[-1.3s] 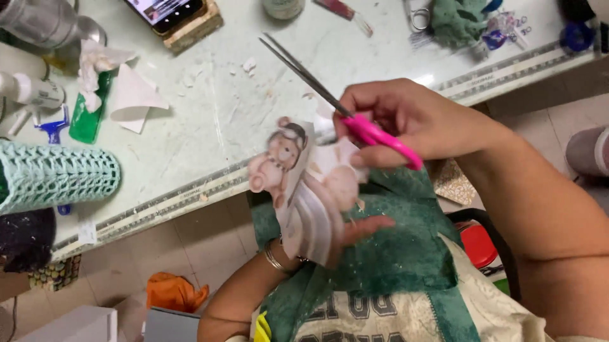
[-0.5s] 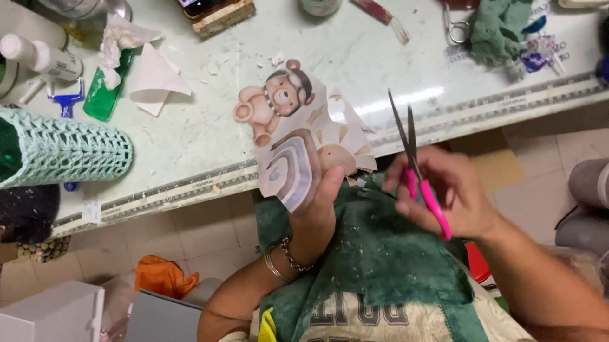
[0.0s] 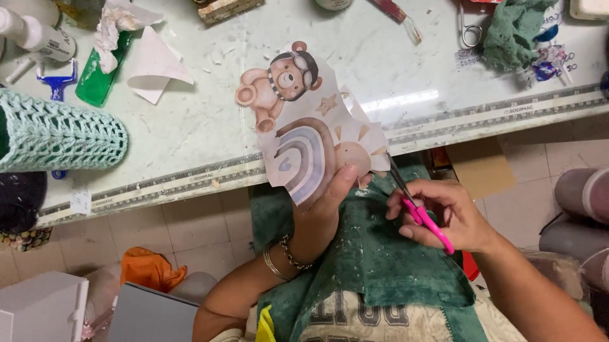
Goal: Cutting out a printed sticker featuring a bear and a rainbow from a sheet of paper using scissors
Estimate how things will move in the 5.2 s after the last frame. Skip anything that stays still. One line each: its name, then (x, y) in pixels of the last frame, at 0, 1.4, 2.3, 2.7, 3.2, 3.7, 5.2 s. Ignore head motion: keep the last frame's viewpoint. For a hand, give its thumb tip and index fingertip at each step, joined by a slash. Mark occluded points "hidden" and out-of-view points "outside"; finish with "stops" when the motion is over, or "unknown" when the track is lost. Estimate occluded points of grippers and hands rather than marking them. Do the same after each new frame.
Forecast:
printed bear and rainbow sticker sheet: (306, 123) (314, 119) stops
pink-handled scissors: (406, 194) (390, 200) (387, 200) stops
left hand: (356, 182)/(345, 155) (361, 168)/(340, 143) (365, 165)/(354, 158) (365, 164)/(361, 165) (365, 164)/(360, 163) (365, 162)/(362, 163) (361, 162)/(338, 141)
right hand: (396, 232)/(391, 211) (370, 233)/(372, 219) (364, 234)/(365, 216) stops

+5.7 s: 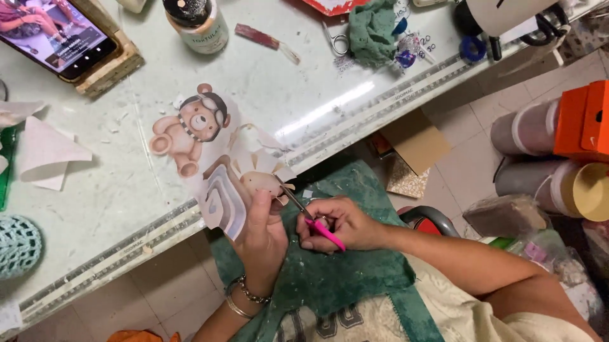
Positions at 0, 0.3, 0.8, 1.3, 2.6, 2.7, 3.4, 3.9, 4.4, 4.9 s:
printed bear and rainbow sticker sheet: (224, 160) (222, 161) (215, 163) (205, 166) (213, 164) (208, 168) (199, 168) (204, 166) (203, 166) (209, 165)
left hand: (272, 200)/(251, 184) (274, 200)/(261, 190) (264, 194)/(244, 182) (258, 194)/(242, 178) (262, 195)/(239, 176) (261, 195)/(239, 175) (251, 197)/(231, 176) (256, 197)/(247, 187) (259, 196)/(239, 179) (262, 196)/(240, 182)

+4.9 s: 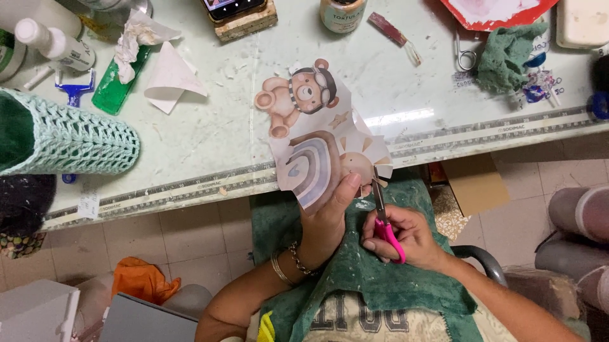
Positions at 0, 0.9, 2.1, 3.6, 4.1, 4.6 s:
pink-handled scissors: (382, 214) (382, 214) (429, 161) (435, 167) (434, 169) (440, 166)
left hand: (355, 178)/(341, 158) (353, 180)/(345, 166) (355, 179)/(357, 164) (364, 186)/(350, 169) (366, 182)/(354, 164) (369, 178)/(362, 161)
right hand: (363, 244)/(366, 230) (364, 247)/(366, 234) (379, 189)/(400, 172) (382, 192)/(403, 176) (382, 193)/(405, 177) (392, 196)/(408, 174)

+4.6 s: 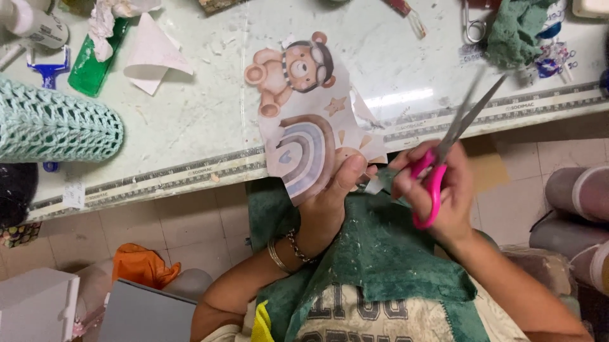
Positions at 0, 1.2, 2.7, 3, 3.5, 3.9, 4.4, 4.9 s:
printed bear and rainbow sticker sheet: (312, 116) (307, 125) (310, 117) (315, 113) (315, 111) (315, 111) (291, 129) (291, 133)
pink-handled scissors: (445, 147) (388, 183) (386, 192) (385, 193) (382, 195) (374, 197) (383, 230) (379, 229)
left hand: (369, 161)/(362, 143) (366, 162)/(358, 149) (351, 163)/(345, 142) (349, 168)/(352, 153) (342, 178)/(341, 157) (343, 196)/(323, 160) (296, 191)/(298, 194) (295, 193)/(264, 220)
right hand: (394, 180)/(410, 156) (362, 219)/(361, 194) (368, 227)/(367, 207) (369, 229)/(368, 211) (364, 232)/(364, 218) (357, 231)/(358, 217) (396, 268)/(380, 253) (394, 267)/(380, 254)

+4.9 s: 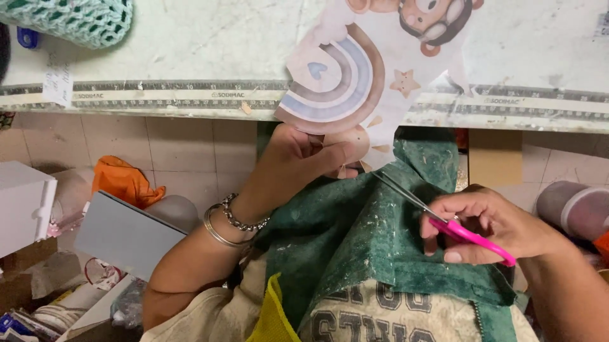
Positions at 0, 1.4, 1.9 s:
pink-handled scissors: (434, 215) (423, 208) (423, 208)
left hand: (352, 152)/(307, 176) (361, 160)/(368, 142) (359, 162)/(368, 145)
right hand: (444, 261)/(426, 243) (428, 251)/(413, 233) (428, 252)/(416, 235)

